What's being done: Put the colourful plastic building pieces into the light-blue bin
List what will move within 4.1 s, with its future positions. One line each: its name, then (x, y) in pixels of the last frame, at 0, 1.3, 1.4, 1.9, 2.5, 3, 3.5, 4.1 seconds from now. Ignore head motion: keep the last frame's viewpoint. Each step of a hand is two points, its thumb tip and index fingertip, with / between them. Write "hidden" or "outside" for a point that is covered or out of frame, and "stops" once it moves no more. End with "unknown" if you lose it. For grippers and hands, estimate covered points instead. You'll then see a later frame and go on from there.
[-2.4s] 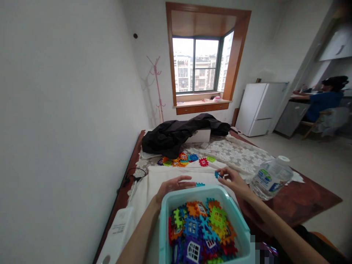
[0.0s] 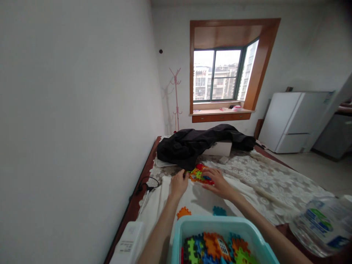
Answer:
blue plastic window piece: hidden (181, 216) (180, 217) (218, 213) (223, 203) stops
turquoise plastic building piece: (219, 211) hidden hidden hidden (233, 211) (235, 202) (240, 210) (239, 212)
orange plastic building piece: (184, 213) hidden hidden (228, 216) hidden hidden hidden hidden
right hand: (204, 186)/(202, 180) (186, 222)/(182, 225) (186, 223)/(180, 231) (221, 217)/(211, 209) (225, 215)/(219, 197) (234, 205)/(229, 196) (234, 207)/(230, 205) (239, 213)/(235, 212)

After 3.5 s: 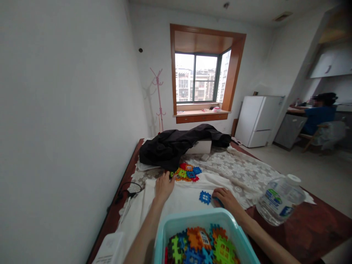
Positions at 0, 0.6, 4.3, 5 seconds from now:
right hand: (214, 200)/(211, 199) (219, 205)/(215, 205) (180, 186)/(185, 163) (180, 186)/(185, 161)

